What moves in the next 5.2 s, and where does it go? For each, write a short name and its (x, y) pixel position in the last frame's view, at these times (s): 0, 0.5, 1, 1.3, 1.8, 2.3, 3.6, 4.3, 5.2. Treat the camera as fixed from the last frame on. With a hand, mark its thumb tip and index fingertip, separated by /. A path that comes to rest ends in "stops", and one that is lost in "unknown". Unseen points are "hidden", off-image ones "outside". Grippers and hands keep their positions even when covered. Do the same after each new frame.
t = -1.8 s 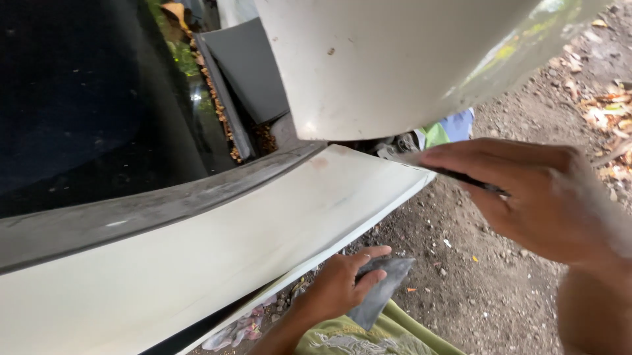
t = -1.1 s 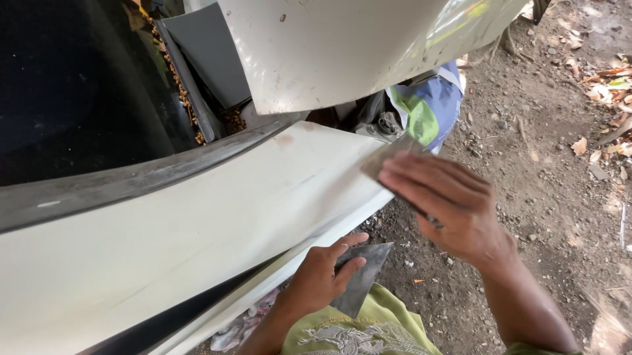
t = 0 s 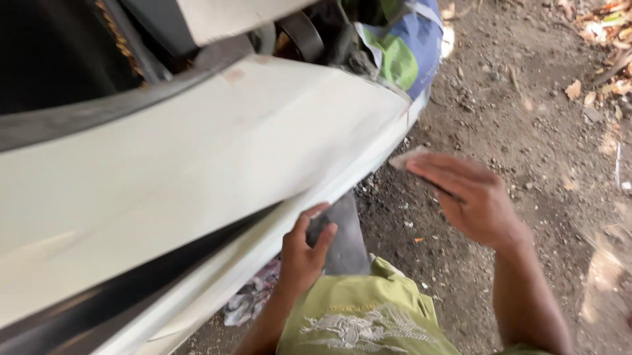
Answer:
large gray metal putty scraper: (342, 235) (393, 232) (449, 283) (465, 275) (524, 310) (496, 322) outside (434, 337) (532, 200)
small putty scraper with black grip: (419, 167) (454, 253) (482, 262) (515, 235) (475, 247) (447, 259) hidden outside (563, 250)
left hand: (335, 228)/(328, 207) (389, 240)/(384, 235) (443, 292)/(435, 283) (465, 283)/(458, 261) (527, 319)/(508, 312) (497, 331)/(479, 319) outside (427, 332)/(415, 309) (529, 192)/(531, 171)
right hand: (440, 181)/(406, 168) (458, 289)/(448, 265) (490, 276)/(476, 279) (509, 235)/(496, 224) (480, 259)/(464, 232) (454, 268)/(433, 247) outside outside/(475, 354) (553, 251)/(549, 229)

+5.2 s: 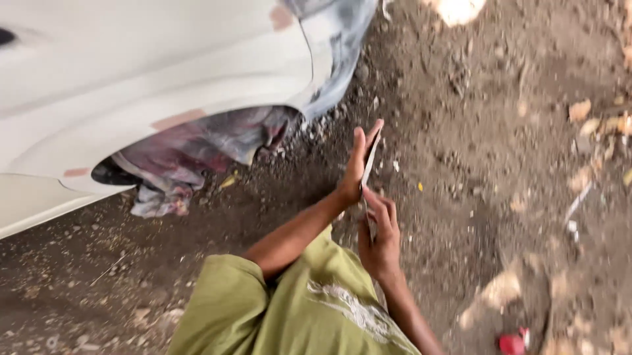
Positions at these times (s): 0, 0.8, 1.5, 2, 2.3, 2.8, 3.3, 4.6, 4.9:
large gray metal putty scraper: (370, 161) (408, 109) (456, 159) (419, 185) (419, 192) (420, 166) (420, 163) (405, 172) (403, 188)
small putty scraper with black grip: (370, 219) (454, 114) (464, 131) (451, 191) (428, 185) (427, 160) (465, 171) (439, 150) (434, 201)
left hand: (362, 147)/(389, 132) (440, 105)/(401, 101) (498, 162)/(436, 143) (396, 215)/(388, 166) (398, 217)/(379, 173) (405, 185)/(386, 148) (408, 178)/(392, 138) (409, 171)/(372, 164) (377, 206)/(378, 161)
right hand: (366, 218)/(365, 192) (458, 122)/(457, 113) (473, 143)/(454, 128) (448, 197)/(446, 196) (430, 187)/(409, 183) (429, 159)/(412, 153) (467, 174)/(450, 169) (439, 163)/(430, 147) (441, 222)/(432, 208)

